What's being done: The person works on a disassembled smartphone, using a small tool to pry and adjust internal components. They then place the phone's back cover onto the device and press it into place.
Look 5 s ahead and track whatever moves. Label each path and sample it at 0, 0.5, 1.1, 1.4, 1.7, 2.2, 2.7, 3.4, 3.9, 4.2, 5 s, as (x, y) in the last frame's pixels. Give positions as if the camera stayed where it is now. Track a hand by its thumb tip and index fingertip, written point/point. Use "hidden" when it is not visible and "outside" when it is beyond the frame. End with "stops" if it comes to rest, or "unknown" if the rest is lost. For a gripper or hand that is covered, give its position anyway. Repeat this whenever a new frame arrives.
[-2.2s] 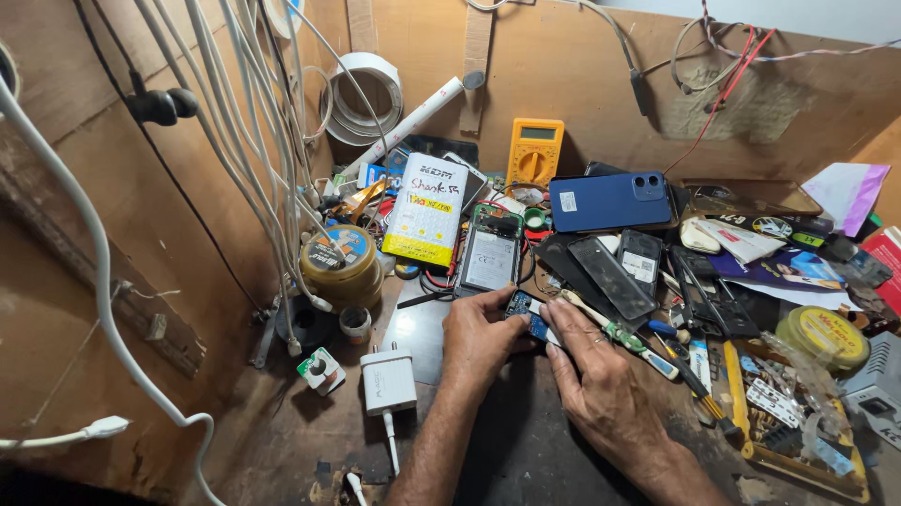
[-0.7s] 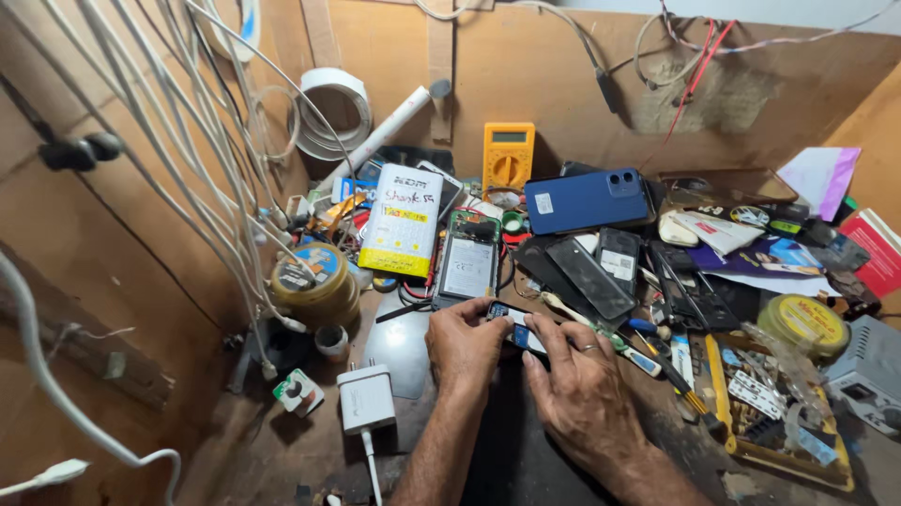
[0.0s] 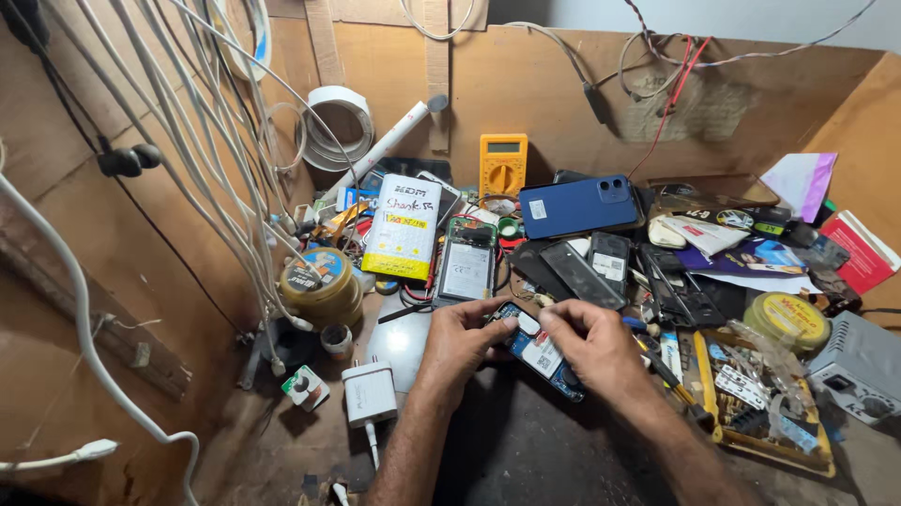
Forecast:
opened blue phone with exposed circuit board: (538, 350) (539, 353) (529, 347) (524, 339) (524, 340) (522, 339) (523, 338) (538, 350) stops
right hand: (542, 316)/(537, 321) (534, 332)/(533, 327) (532, 330)/(552, 304) (523, 336)/(540, 322) (525, 336)/(541, 325) (525, 334)/(539, 325) (524, 334)/(539, 325) (529, 322)/(541, 330) (529, 326)/(550, 335) (528, 325)/(553, 326) (530, 325)/(538, 332)

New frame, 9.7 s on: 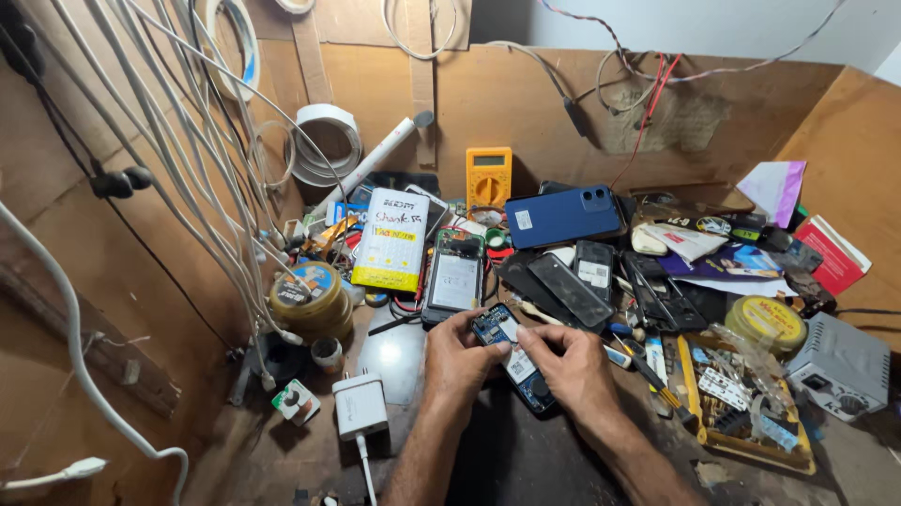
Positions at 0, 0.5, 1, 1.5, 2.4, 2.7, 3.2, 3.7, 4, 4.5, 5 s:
opened blue phone with exposed circuit board: (515, 360) (512, 356) (525, 364) (517, 351) (517, 340) (521, 330) (527, 333) (525, 317) (525, 340) (514, 349) (514, 349)
black plastic phone midframe: (652, 292) (652, 292) (652, 292) (652, 275) (573, 290) (587, 289) (605, 294) (568, 296) (567, 317) (531, 332) (519, 341)
left hand: (505, 345)/(489, 311) (512, 347)/(497, 312) (516, 353)/(506, 332) (507, 336)/(502, 315) (505, 333)/(519, 317) (520, 345)/(519, 297) (508, 332)/(496, 310) (489, 300)/(496, 295) (484, 314)/(493, 309) (459, 293)/(491, 318) (455, 292)/(493, 321)
right hand: (520, 331)/(519, 340) (524, 330)/(534, 334) (627, 300)/(647, 293) (655, 291)/(693, 276) (593, 298)/(571, 297) (611, 294)/(589, 297) (620, 307)/(605, 302) (582, 332)/(576, 325) (573, 350)/(576, 331) (543, 372)/(547, 314) (533, 372)/(521, 320)

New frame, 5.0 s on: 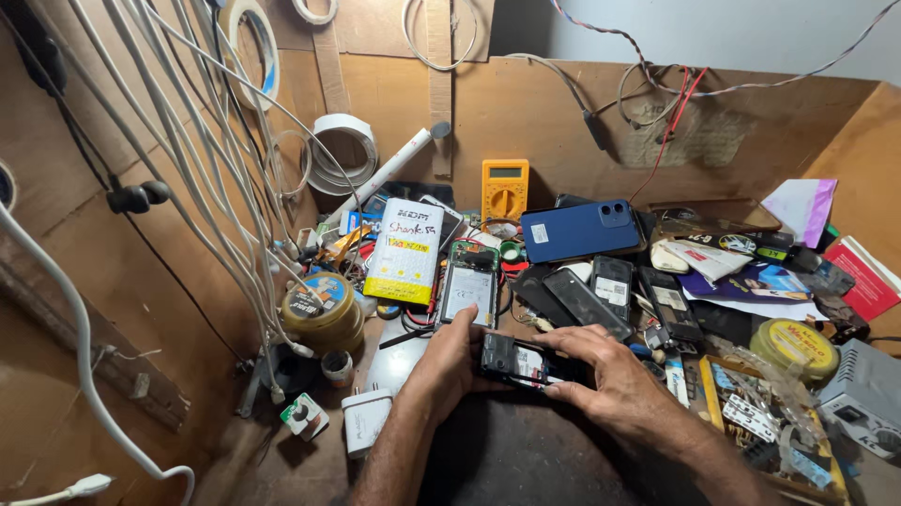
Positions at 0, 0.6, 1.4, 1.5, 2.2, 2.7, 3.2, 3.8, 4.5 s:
opened blue phone with exposed circuit board: (529, 368) (532, 367) (534, 363) (536, 364) (532, 359) (527, 356) (522, 352) (523, 355) (514, 351)
dark grey phone back cover: (584, 302) (584, 302) (584, 302) (584, 302) (584, 302) (584, 302) (584, 302) (583, 300) (527, 345)
left hand: (470, 308)/(508, 338) (482, 312)/(509, 337) (499, 334)/(510, 332) (500, 334)/(510, 330) (505, 351)/(511, 332) (507, 343)/(506, 326) (522, 336)/(522, 320) (515, 328)/(520, 323) (467, 321)/(505, 319)
right hand: (549, 394)/(537, 339) (539, 398)/(537, 337) (566, 352)/(557, 345) (572, 352)/(561, 349) (564, 372)/(566, 347) (557, 366)/(566, 350) (579, 346)/(570, 362) (577, 314)/(586, 300) (521, 368)/(542, 329)

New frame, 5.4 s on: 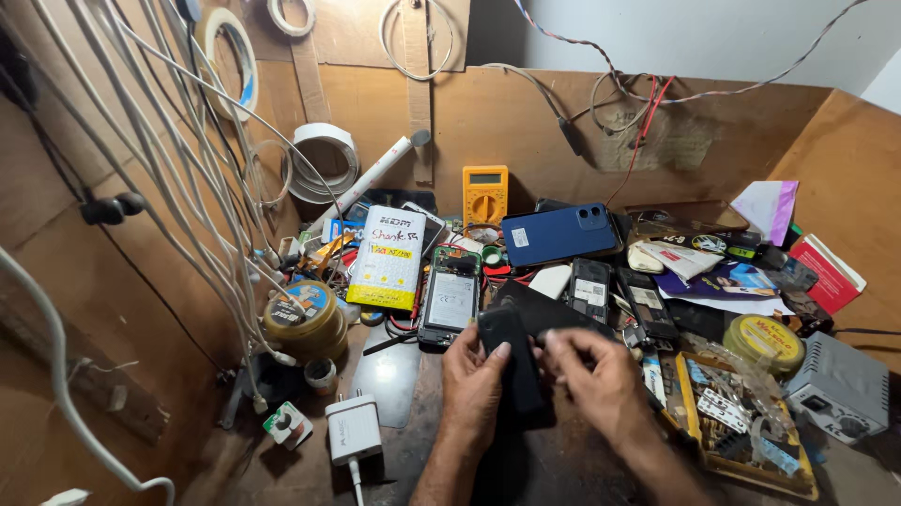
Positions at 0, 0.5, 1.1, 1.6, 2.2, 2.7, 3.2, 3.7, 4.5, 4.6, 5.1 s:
opened blue phone with exposed circuit board: (512, 370) (522, 372) (517, 362) (524, 344) (518, 346) (514, 350) (517, 350) (514, 350) (504, 340) (502, 339) (495, 333)
dark grey phone back cover: (514, 367) (522, 369) (518, 359) (526, 341) (520, 344) hidden hidden hidden hidden hidden hidden
black backless phone with white label: (646, 305) (646, 305) (646, 305) (646, 305) (654, 293) (516, 342) (524, 344) (522, 344) hidden hidden hidden
black backless phone with QR sticker: (588, 291) (588, 291) (588, 291) (588, 291) (588, 291) (588, 291) (589, 283) (610, 280) (523, 307) (522, 308) (524, 326)
left hand: (506, 344)/(503, 320) (532, 390)/(522, 350) (528, 384)/(518, 364) (545, 356)/(544, 332) (521, 315)/(530, 322) (514, 310)/(530, 319) (531, 319)/(533, 325) (527, 318)/(529, 323) (486, 302)/(524, 293) (509, 299)/(538, 294) (520, 309)/(529, 307)
right hand: (547, 339)/(540, 342) (530, 303)/(522, 315) (525, 323)/(523, 319) (581, 290)/(590, 287) (647, 315)/(684, 305) (540, 330)/(563, 316) (561, 287)/(616, 275) (598, 261)/(626, 269) (510, 336)/(551, 295) (519, 350)/(549, 295) (536, 329)/(539, 322)

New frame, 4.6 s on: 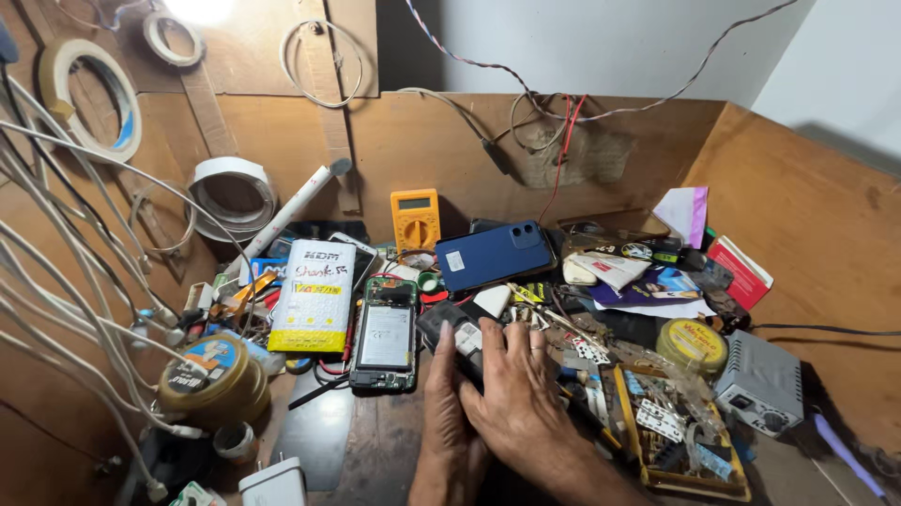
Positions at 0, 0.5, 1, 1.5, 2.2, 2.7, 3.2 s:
opened blue phone with exposed circuit board: (443, 375) (434, 370) (412, 405) hidden hidden hidden hidden
black backless phone with QR sticker: (462, 339) (463, 360) (440, 397) (475, 401) (480, 370) (463, 367) (470, 351)
flat black phone panel: (485, 349) (485, 349) (485, 349) (515, 321) (521, 312) (522, 315) (524, 328)
left hand: (446, 332)/(478, 322) (458, 342)/(468, 338) (436, 366)/(430, 373) (485, 383)/(432, 380) (486, 369)/(452, 346) (487, 391)/(440, 341) (467, 374)/(451, 327)
right hand: (462, 384)/(490, 321) (476, 362)/(481, 350) (488, 371)/(500, 331) (515, 338)/(530, 308) (516, 335)/(541, 304) (505, 348)/(534, 308) (507, 351)/(530, 317)

